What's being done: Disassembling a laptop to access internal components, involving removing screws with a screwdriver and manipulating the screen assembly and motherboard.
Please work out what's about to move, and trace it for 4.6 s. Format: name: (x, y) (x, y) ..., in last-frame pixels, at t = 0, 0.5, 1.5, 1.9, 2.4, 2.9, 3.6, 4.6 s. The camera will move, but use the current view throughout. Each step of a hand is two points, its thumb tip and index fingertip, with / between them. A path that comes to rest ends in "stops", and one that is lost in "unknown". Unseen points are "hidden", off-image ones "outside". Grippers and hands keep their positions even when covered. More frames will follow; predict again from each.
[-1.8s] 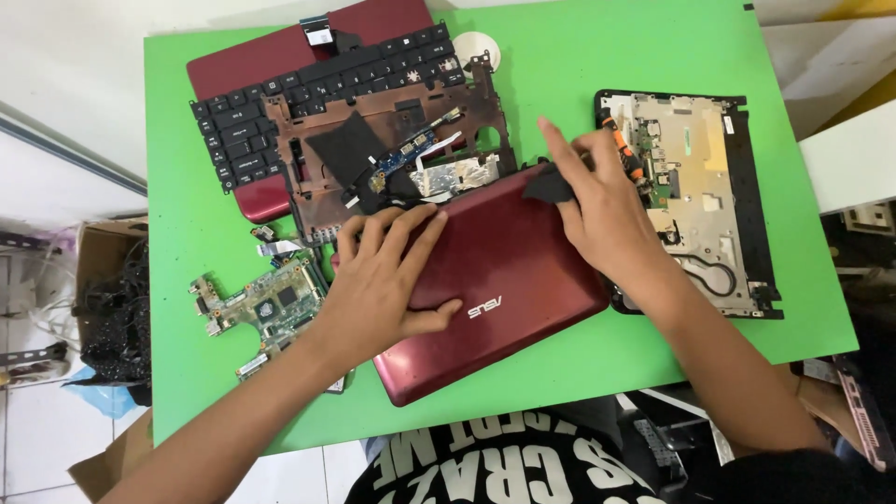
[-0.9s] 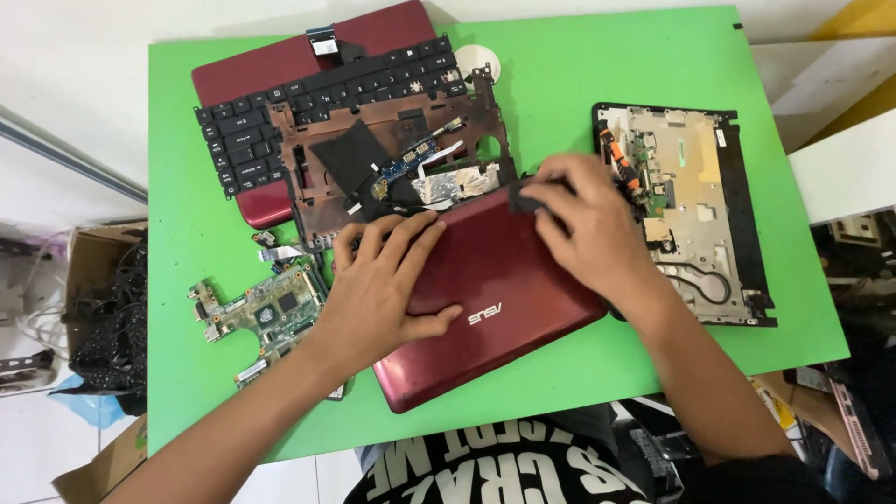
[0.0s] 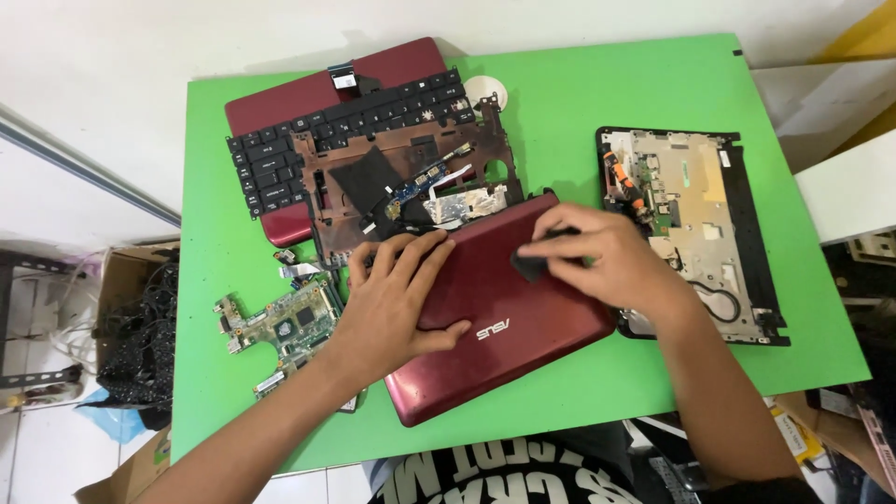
red ASUS laptop lid: (483, 307) (480, 308) (475, 296) (471, 284) (485, 281) (488, 282) (484, 284) (483, 276)
small black cloth: (535, 260) (553, 208) (593, 249) (589, 233) (597, 216) (602, 255) (601, 289) (564, 274)
left hand: (467, 328)/(452, 245) (466, 327)/(451, 247) (463, 297)/(441, 235) (478, 382)/(499, 313) (501, 370)/(511, 336) (505, 372)/(509, 294) (493, 334)/(494, 275) (494, 318)/(498, 274)
right hand: (549, 261)/(524, 253) (547, 221)/(539, 211) (572, 255)/(564, 251) (568, 237)/(560, 226) (576, 217)/(569, 211) (578, 265)/(568, 259) (581, 304)/(566, 298) (543, 278)/(541, 273)

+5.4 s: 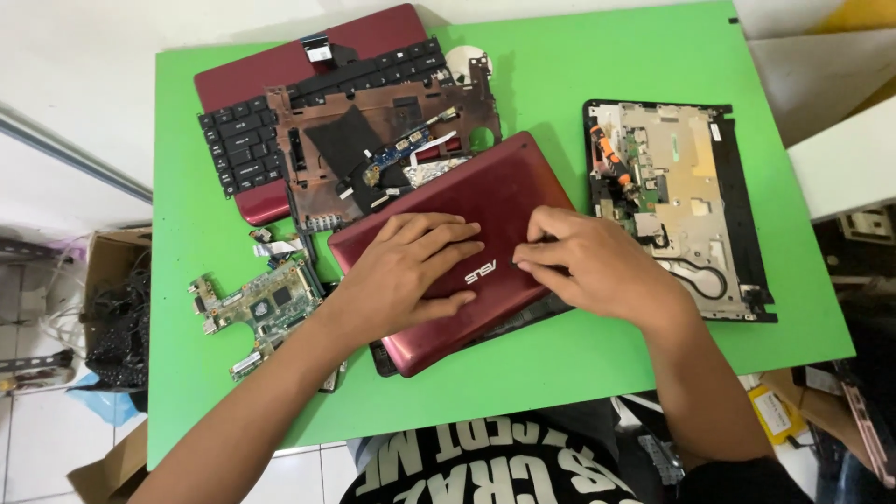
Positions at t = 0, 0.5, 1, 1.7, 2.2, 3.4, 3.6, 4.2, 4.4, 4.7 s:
small black cloth: (553, 266) (551, 263) (591, 248) (605, 258) (577, 265) (591, 262) (540, 292) (528, 144) (498, 176) (509, 152)
right hand: (529, 268)/(520, 259) (526, 260)/(515, 256) (570, 252)/(562, 250) (582, 269)/(562, 260) (554, 276)/(548, 268) (564, 272)/(554, 273) (518, 300)/(507, 295) (520, 138)/(521, 132) (495, 175)/(491, 162) (508, 151)/(494, 146)

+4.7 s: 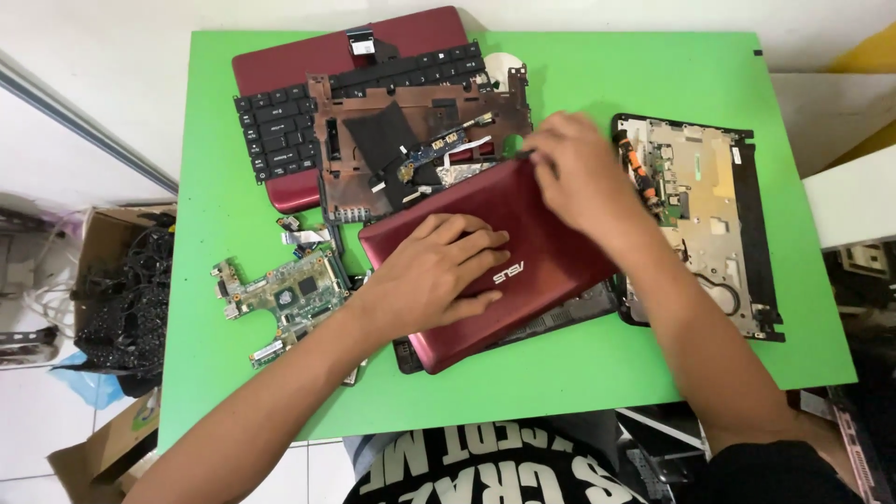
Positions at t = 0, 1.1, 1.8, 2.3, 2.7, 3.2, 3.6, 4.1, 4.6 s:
small black cloth: (539, 160) (549, 179) (541, 211) (574, 237) (575, 230) (590, 210) (587, 239) (561, 225) (531, 202)
left hand: (503, 296)/(500, 263) (465, 243)/(459, 210) stops
right hand: (538, 158)/(524, 152) (544, 181)/(541, 175) (535, 210)/(533, 207) (560, 245)/(555, 242) (560, 239)/(551, 236) (572, 226)/(566, 214) (580, 255)/(569, 249) (552, 240)/(552, 228) (517, 207)/(516, 193)

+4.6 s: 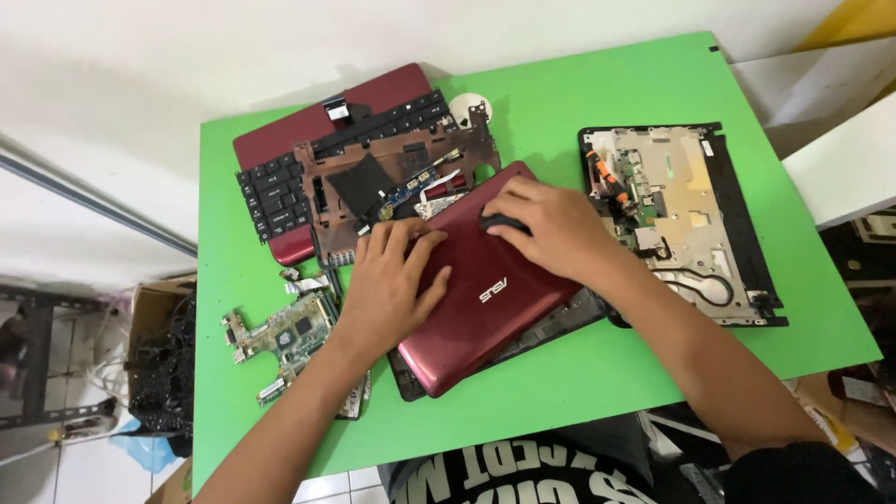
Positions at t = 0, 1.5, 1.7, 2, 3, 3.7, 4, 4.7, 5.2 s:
small black cloth: (504, 224) (506, 261) (540, 286) (502, 214) (505, 335) (497, 350) (508, 334) (485, 370) (474, 224)
left hand: (447, 270)/(442, 239) (450, 274)/(434, 239) (448, 273)/(434, 240) (447, 273)/(439, 244) (425, 259)/(434, 242) (424, 258)/(434, 243) (425, 257)/(436, 243) (425, 253)/(429, 238) (398, 251)/(416, 237)
right hand: (491, 231)/(489, 218) (495, 270)/(490, 260) (529, 294)/(520, 283) (494, 225)/(491, 211) (497, 335)/(486, 324) (486, 348)/(477, 337) (502, 332)/(496, 322) (475, 372)/(471, 357) (464, 229)/(457, 218)

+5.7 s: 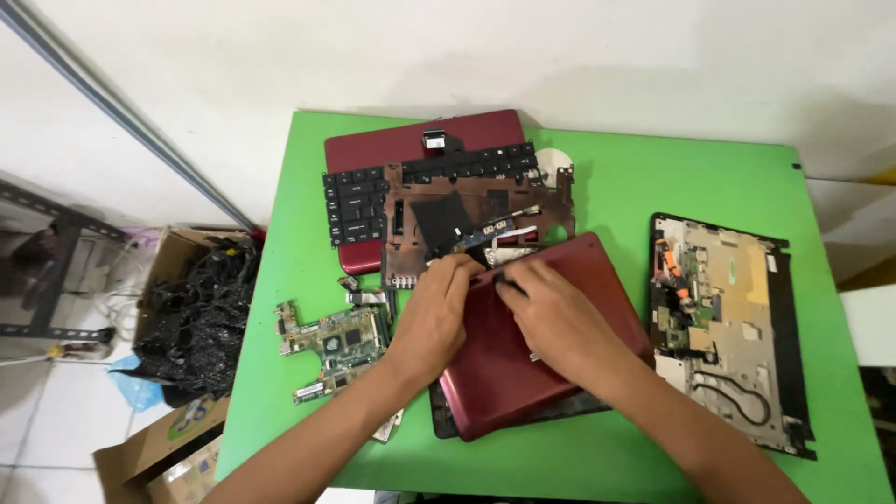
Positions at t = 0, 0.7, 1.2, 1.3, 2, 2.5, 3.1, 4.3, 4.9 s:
small black cloth: (508, 283) (486, 281) (516, 297) (493, 280) (501, 373) (471, 337) (426, 294) (474, 439) (470, 345)
left hand: (458, 292)/(486, 270) (448, 278)/(480, 268) (444, 278)/(467, 277) (436, 268)/(452, 273) (429, 273)/(432, 275) (430, 272)/(436, 275) (416, 313)/(412, 288) (468, 348)/(456, 317) (447, 290)/(455, 270)
right hand: (514, 305)/(499, 295) (495, 289)/(485, 280) (515, 305)/(515, 289) (499, 290)/(498, 278) (497, 377)/(494, 374) (461, 338)/(463, 333) (431, 295)/(425, 288) (479, 447)/(466, 438) (461, 354)/(460, 345)

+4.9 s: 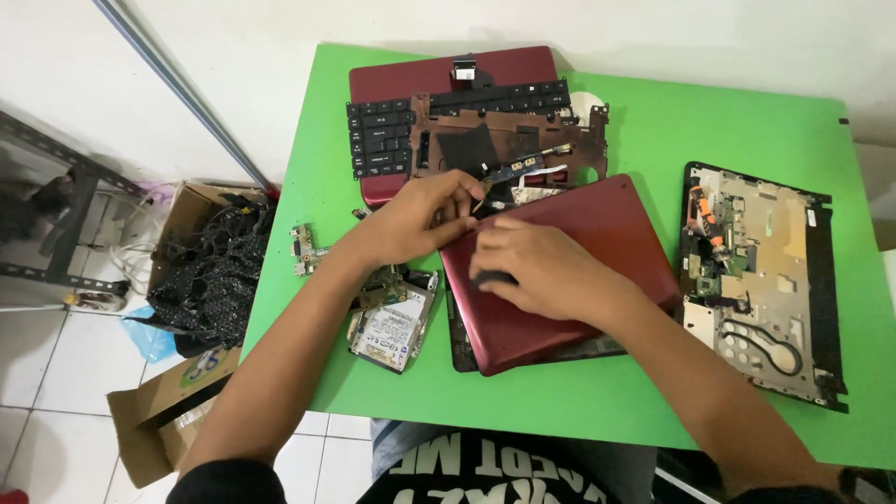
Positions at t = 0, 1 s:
small black cloth: (493, 279) (496, 238)
left hand: (472, 222)/(481, 201) (471, 228)/(481, 222)
right hand: (483, 287)/(483, 278) (491, 246)/(492, 235)

